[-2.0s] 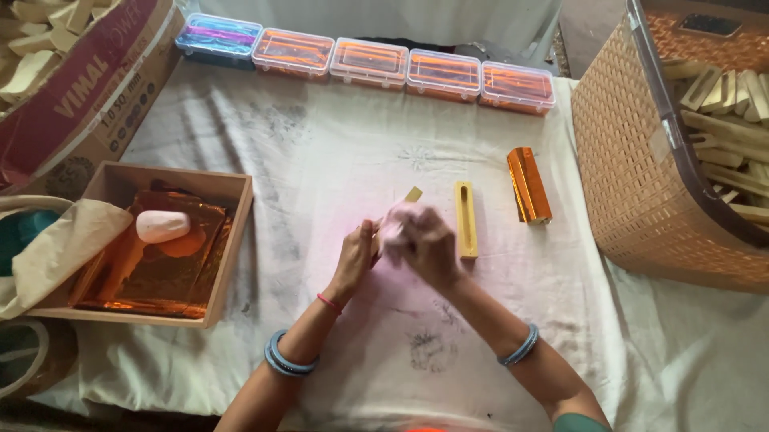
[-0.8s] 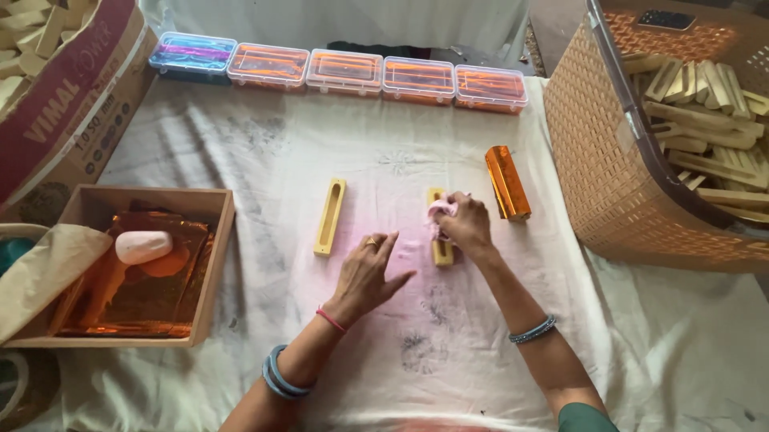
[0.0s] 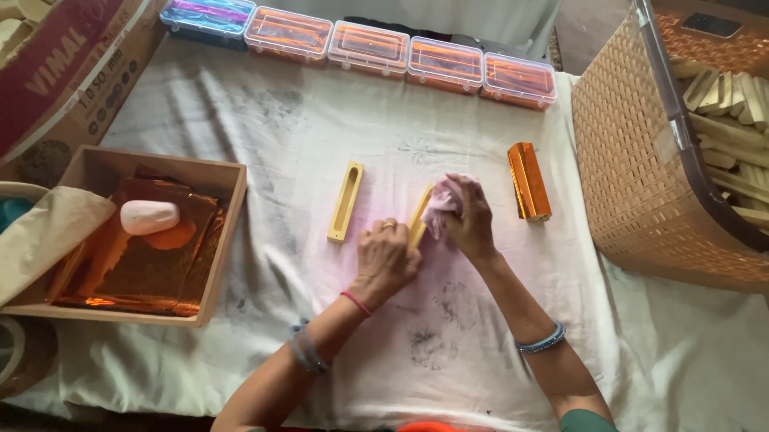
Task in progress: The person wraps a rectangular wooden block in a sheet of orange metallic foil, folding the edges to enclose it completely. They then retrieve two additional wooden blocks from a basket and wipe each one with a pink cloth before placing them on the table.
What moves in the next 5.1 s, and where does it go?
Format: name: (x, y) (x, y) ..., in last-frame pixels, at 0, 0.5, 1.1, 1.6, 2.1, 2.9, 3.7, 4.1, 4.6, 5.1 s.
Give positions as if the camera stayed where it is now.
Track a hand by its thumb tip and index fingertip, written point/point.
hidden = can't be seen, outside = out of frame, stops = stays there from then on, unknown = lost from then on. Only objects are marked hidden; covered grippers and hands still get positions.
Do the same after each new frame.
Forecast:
grooved wooden block: (419, 218) (402, 218) (397, 226) (406, 225) (420, 214) (393, 219) (391, 212) (390, 212) (398, 213) (404, 222)
pink cloth: (443, 202) (434, 209) (437, 208) (441, 209) (412, 230) (438, 204) (424, 206) (422, 203) (428, 211) (428, 212)
left hand: (414, 255)/(399, 242) (392, 241)/(379, 228) (393, 244)/(383, 230) (393, 242)/(383, 229) (386, 239)/(380, 223) (371, 201)/(376, 202) (376, 209)/(381, 220) (365, 200)/(379, 224) (371, 204)/(380, 230) (392, 228)/(387, 210)
right hand: (443, 203)/(450, 177) (429, 214)/(429, 195) (427, 205)/(432, 195) (431, 202)/(435, 190) (387, 233)/(384, 218) (423, 197)/(429, 177) (418, 204)/(421, 180) (401, 209)/(395, 201) (407, 219)/(410, 182) (419, 209)/(413, 191)

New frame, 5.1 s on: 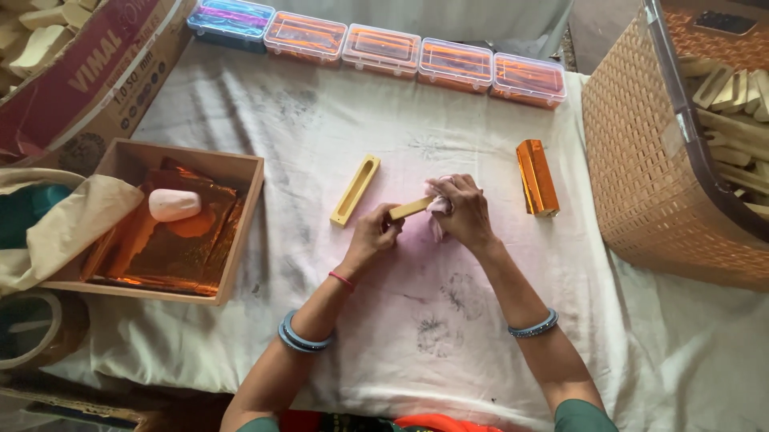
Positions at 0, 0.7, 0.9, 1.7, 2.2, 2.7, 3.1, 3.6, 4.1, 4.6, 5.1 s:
pink cloth: (440, 206) (455, 198) (452, 205) (454, 199) (430, 218) (421, 228) (468, 194) (461, 195) (444, 206) (441, 211) (401, 219)
left hand: (405, 222)/(400, 205) (401, 218)/(395, 224) (401, 212)/(394, 193) (399, 227)/(405, 200) (403, 227)/(405, 201) (398, 231)/(403, 200) (401, 228)/(405, 201) (402, 225)/(400, 203) (409, 222)/(400, 206) (390, 202)/(387, 194) (401, 222)/(399, 199)
right hand: (431, 204)/(425, 186) (452, 191)/(449, 174) (449, 192)/(451, 170) (440, 197)/(442, 182) (422, 216)/(420, 203) (405, 226)/(403, 218) (467, 184)/(466, 177) (426, 210)/(426, 191) (441, 196)/(439, 180) (432, 209)/(435, 184) (411, 225)/(396, 203)

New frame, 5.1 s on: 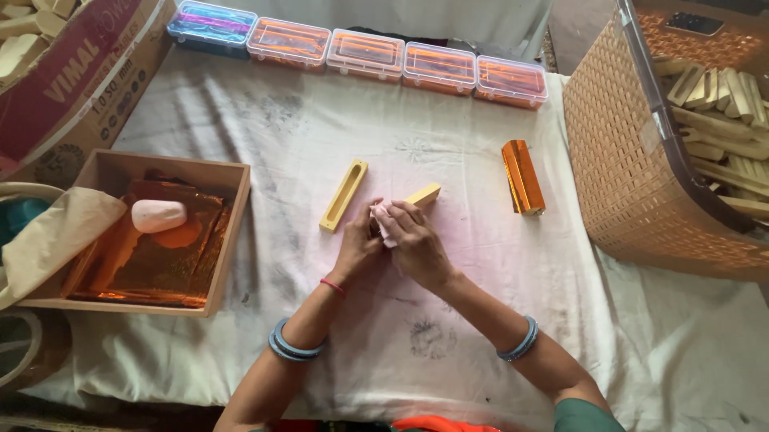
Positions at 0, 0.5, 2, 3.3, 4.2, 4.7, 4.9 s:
grooved wooden block: (411, 204) (401, 204) (397, 206) (385, 210) (347, 185) (350, 184) (353, 182)
pink cloth: (387, 223) (429, 205) (432, 215) (389, 269) (562, 274) (560, 266) (560, 266)
left hand: (388, 227)/(384, 204) (390, 225)/(386, 205) (395, 219)/(387, 215) (353, 196)/(388, 204) (347, 200)/(332, 175) (348, 204)/(331, 194) (349, 201)/(334, 194)
right hand: (397, 230)/(381, 208) (428, 201)/(434, 180) (426, 219)/(423, 185) (383, 253)/(372, 247) (508, 253)/(513, 230) stops

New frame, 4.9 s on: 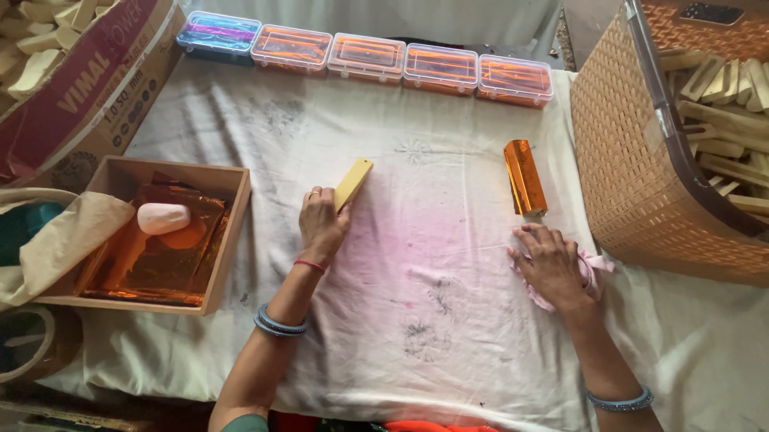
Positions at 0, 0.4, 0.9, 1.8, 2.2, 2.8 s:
grooved wooden block: (350, 186) (419, 195) (407, 196) (406, 198) (415, 189) (420, 190)
left hand: (349, 204)/(334, 197) (403, 213)/(400, 198) (340, 196)/(344, 182) (350, 199)/(359, 187) (353, 201)/(358, 188) (358, 203)/(362, 191)
right hand: (509, 255)/(515, 233) (509, 254)/(515, 233) (442, 226)/(435, 197) (426, 204)/(411, 184) (431, 206)/(427, 179) (453, 205)/(450, 175)

